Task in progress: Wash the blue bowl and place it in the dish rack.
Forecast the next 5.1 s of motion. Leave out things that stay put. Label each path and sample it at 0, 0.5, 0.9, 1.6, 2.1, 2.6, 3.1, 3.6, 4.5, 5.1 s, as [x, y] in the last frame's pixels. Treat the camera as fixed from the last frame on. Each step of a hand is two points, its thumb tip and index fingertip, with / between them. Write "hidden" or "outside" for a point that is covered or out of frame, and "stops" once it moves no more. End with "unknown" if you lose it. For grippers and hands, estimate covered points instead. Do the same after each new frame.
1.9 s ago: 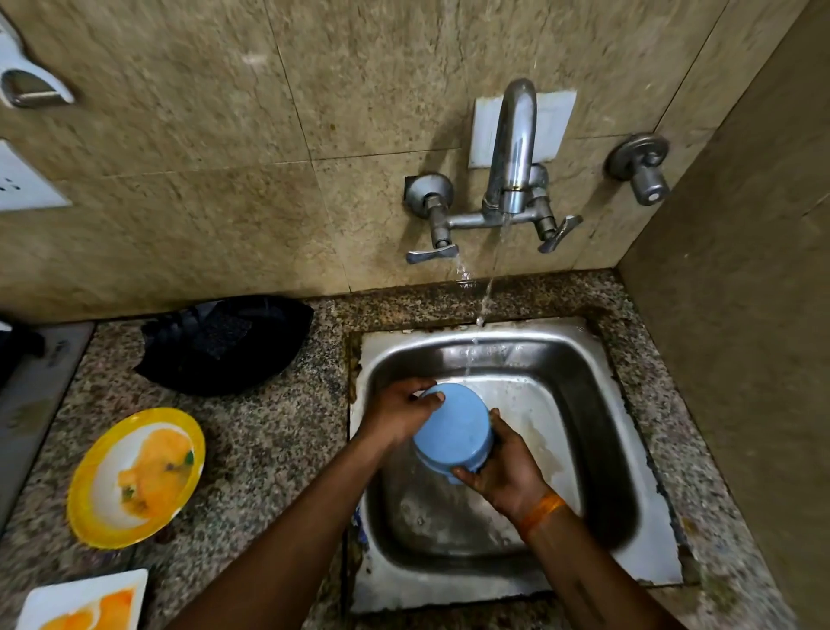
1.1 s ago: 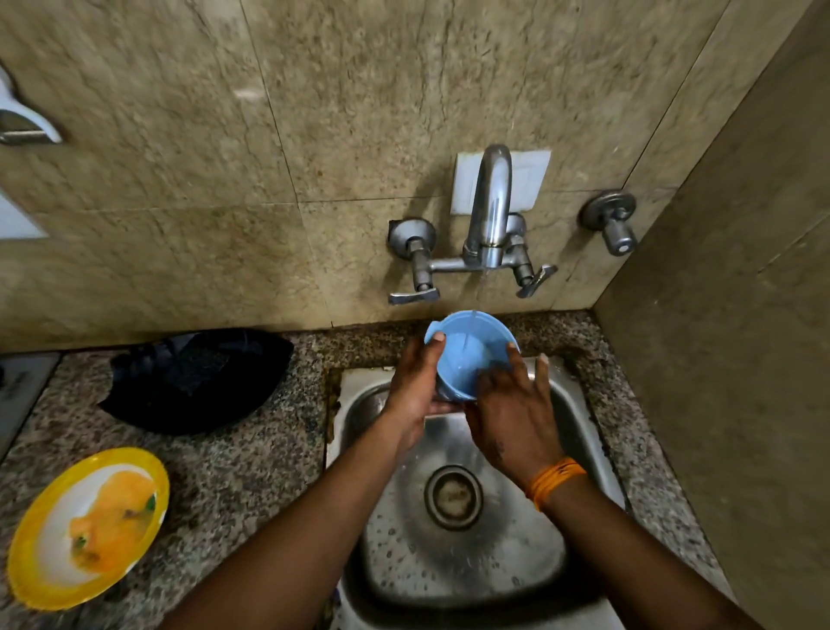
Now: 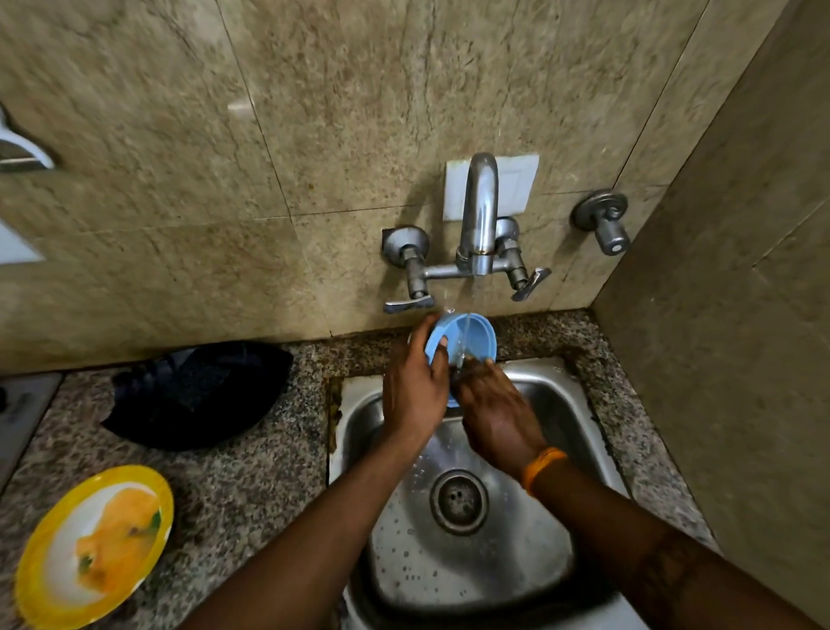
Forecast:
blue plastic bowl: [462, 351] [449, 340] [438, 363] [435, 358] [444, 370] [433, 372] [417, 347] [421, 373] [416, 395] [473, 388]
left hand: [444, 343]/[434, 317] [455, 348]/[429, 320] [419, 342]/[415, 324] [414, 343]/[403, 327] [431, 359]/[431, 328] [423, 362]/[415, 348] [417, 355]/[387, 329] [409, 374]/[386, 346] [402, 372]/[414, 377] [450, 358]/[459, 362]
right hand: [462, 407]/[443, 379] [449, 396]/[443, 377] [447, 414]/[431, 397] [423, 407]/[416, 396] [481, 407]/[454, 388] [435, 412]/[439, 403] [421, 400]/[410, 383] [419, 425]/[405, 409] [437, 428]/[443, 374] [474, 354]/[513, 329]

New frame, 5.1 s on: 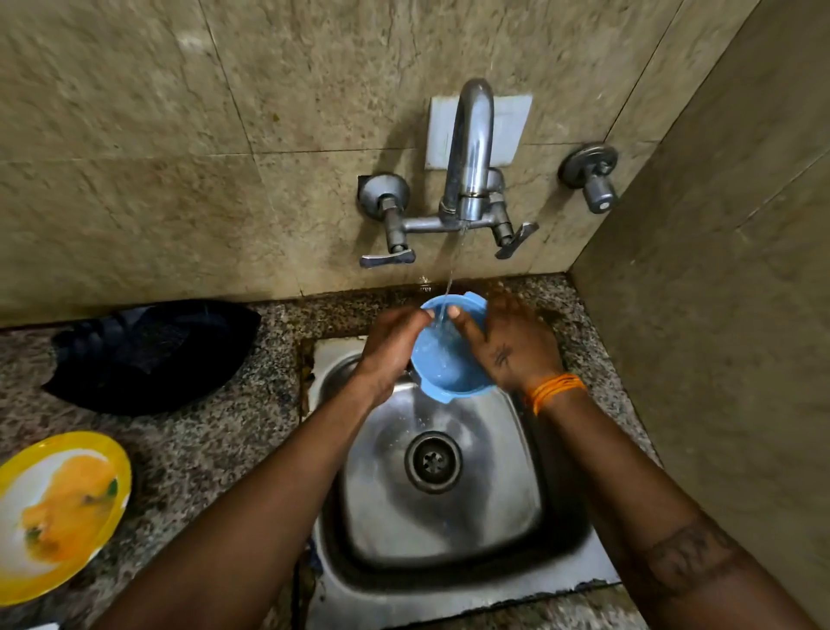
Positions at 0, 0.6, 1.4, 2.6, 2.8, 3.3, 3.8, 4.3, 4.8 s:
blue plastic bowl: [454, 348] [450, 349] [444, 360] [440, 336] [434, 336] [417, 337] [468, 318] [458, 331] [436, 347]
left hand: [430, 317]/[440, 321] [444, 320]/[437, 298] [423, 326]/[430, 331] [430, 335]/[436, 340] [422, 318]/[438, 320] [412, 327]/[423, 318] [462, 283]/[458, 297] [434, 256]/[455, 293] [402, 324]/[420, 317]
right hand: [455, 313]/[496, 289] [462, 341]/[449, 324] [488, 347]/[483, 346] [428, 309]/[440, 316] [396, 302]/[420, 298] [410, 292]/[410, 317] [493, 291]/[481, 327] [512, 286]/[481, 295] [470, 287]/[458, 311]

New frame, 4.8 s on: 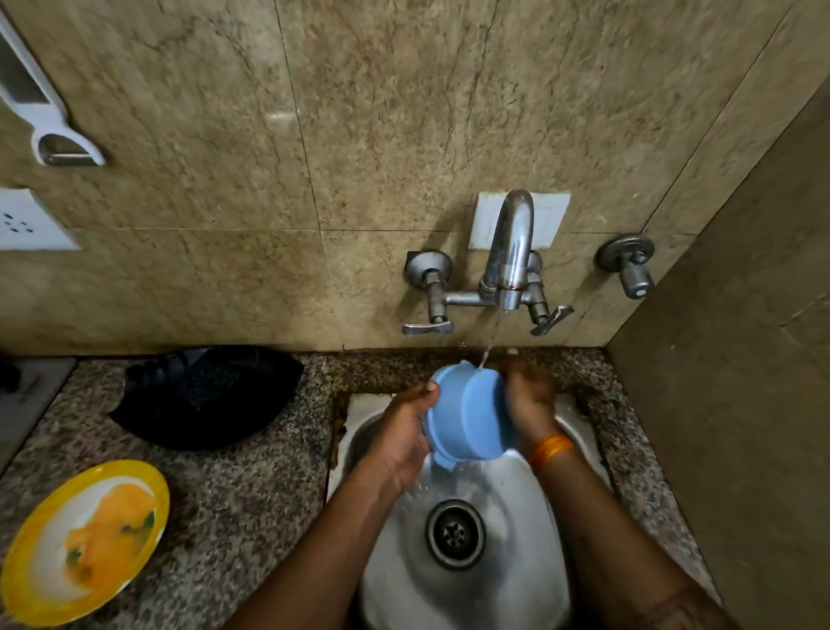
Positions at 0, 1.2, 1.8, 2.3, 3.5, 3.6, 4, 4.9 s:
blue plastic bowl: [467, 414] [477, 389] [457, 408] [492, 417] [429, 404] [429, 408] [409, 425] [92, 519]
left hand: [437, 389]/[454, 383] [487, 404]/[495, 394] [446, 362]/[461, 364] [484, 365]/[508, 383] [390, 407]/[402, 395] [391, 413]/[402, 405] [370, 421]/[397, 410] outside
right hand: [504, 358]/[491, 380] [487, 350]/[467, 367] [456, 375]/[455, 366] [494, 347]/[492, 372] [530, 347]/[544, 317] [528, 352]/[539, 321] [466, 449]/[457, 452] [81, 496]/[86, 502]

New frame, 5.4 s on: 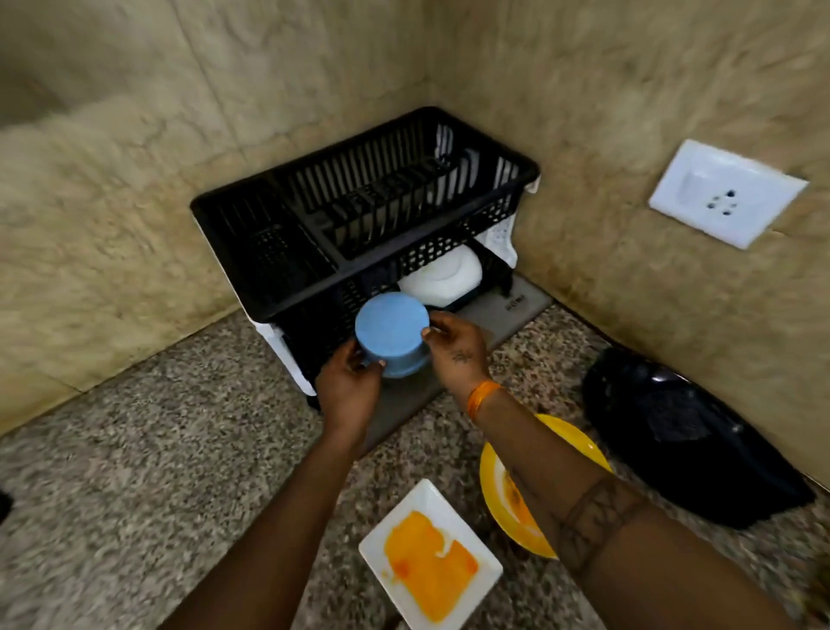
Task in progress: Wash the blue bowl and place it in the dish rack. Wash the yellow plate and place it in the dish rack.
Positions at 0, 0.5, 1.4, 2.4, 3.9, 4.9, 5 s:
blue plastic bowl: [393, 334] [370, 323] [364, 316] [364, 316] hidden hidden hidden
yellow-rimmed plate: [538, 483] [538, 483] [538, 483] [760, 586] outside outside outside
left hand: [383, 362]/[365, 337] [366, 334]/[350, 323] [468, 463]/[462, 445] [684, 567]/[698, 549] outside outside outside
right hand: [427, 329]/[422, 319] [389, 317]/[384, 310] [585, 480]/[576, 471] outside outside outside outside

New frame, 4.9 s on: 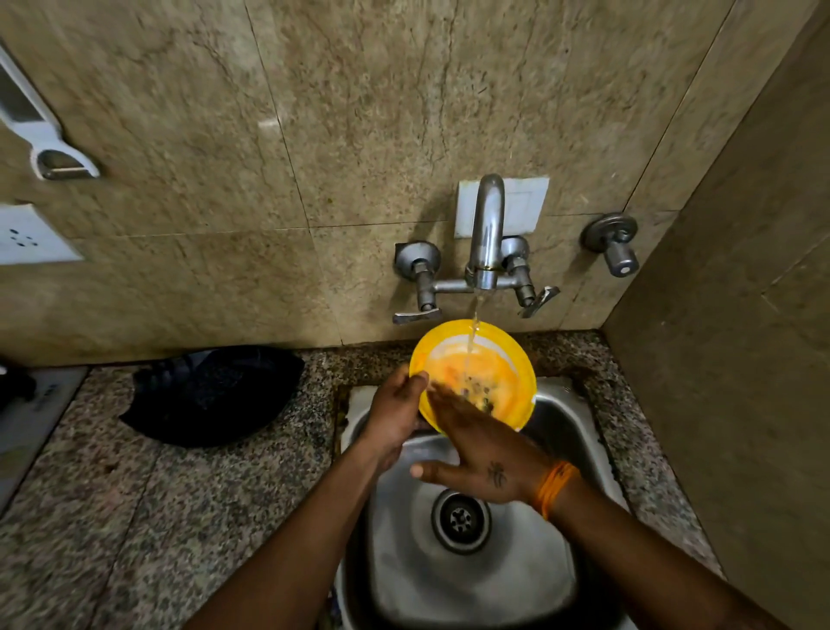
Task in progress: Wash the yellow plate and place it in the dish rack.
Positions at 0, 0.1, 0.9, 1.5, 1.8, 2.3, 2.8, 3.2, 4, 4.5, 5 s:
yellow-rimmed plate: [473, 377] [454, 367] [458, 379] [430, 374] [448, 375] [449, 394] [438, 411] [441, 386] [443, 440] [444, 472] [459, 434]
left hand: [420, 373]/[430, 373] [406, 370]/[415, 369] [420, 381]/[418, 373] [398, 366]/[410, 366] [413, 386]/[408, 371] [411, 373]/[416, 376] [394, 377]/[409, 382] [415, 393]/[401, 373] [390, 389]/[415, 402] [396, 404]/[414, 422] [396, 375]/[432, 403]
right hand: [415, 474]/[426, 391] [427, 501]/[434, 408] [470, 437]/[445, 409] [459, 434]/[439, 416] [448, 442]/[431, 419] [451, 476]/[433, 441] [498, 443]/[472, 412] [468, 450]/[457, 417] [478, 453]/[468, 440] [484, 469]/[469, 468] [477, 501]/[453, 469]

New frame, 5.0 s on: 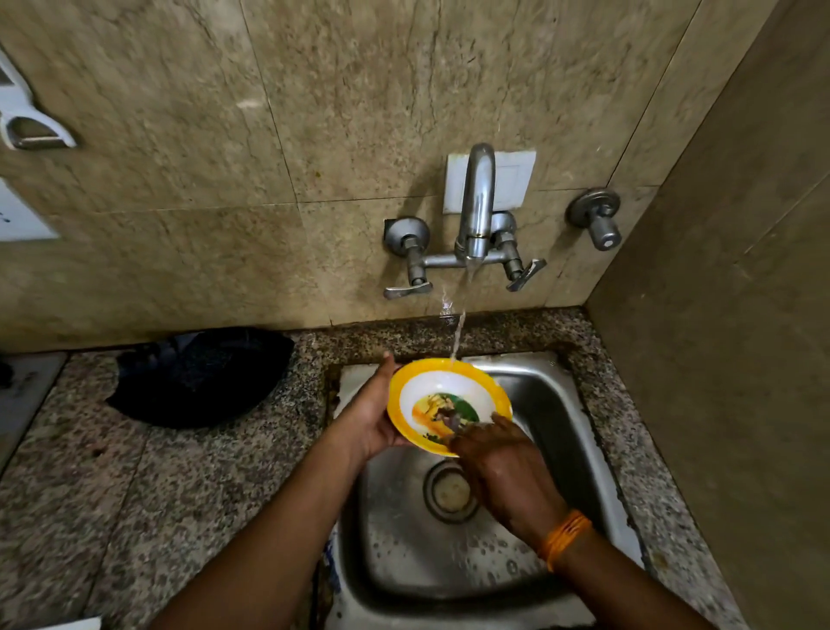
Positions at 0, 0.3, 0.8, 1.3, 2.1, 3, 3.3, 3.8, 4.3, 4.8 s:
yellow-rimmed plate: [450, 407] [461, 354] [454, 347] [467, 351] [445, 348] [435, 358] [435, 360] [421, 365] [453, 383] [490, 371]
left hand: [388, 351]/[423, 379] [405, 322]/[433, 338] [407, 318]/[422, 323] [426, 320]/[442, 329] [404, 321]/[418, 320] [387, 339]/[397, 341] [418, 377]/[389, 364] [376, 361]/[374, 360] [417, 366]/[411, 356] [476, 360]/[452, 317]
right hand: [469, 469]/[445, 439] [446, 414]/[470, 383] [425, 409]/[447, 356] [446, 376]/[465, 328] [470, 402]/[465, 353] [478, 415]/[457, 376] [459, 404]/[444, 382] [442, 438]/[431, 390] [485, 385]/[479, 361] [519, 382]/[518, 362]

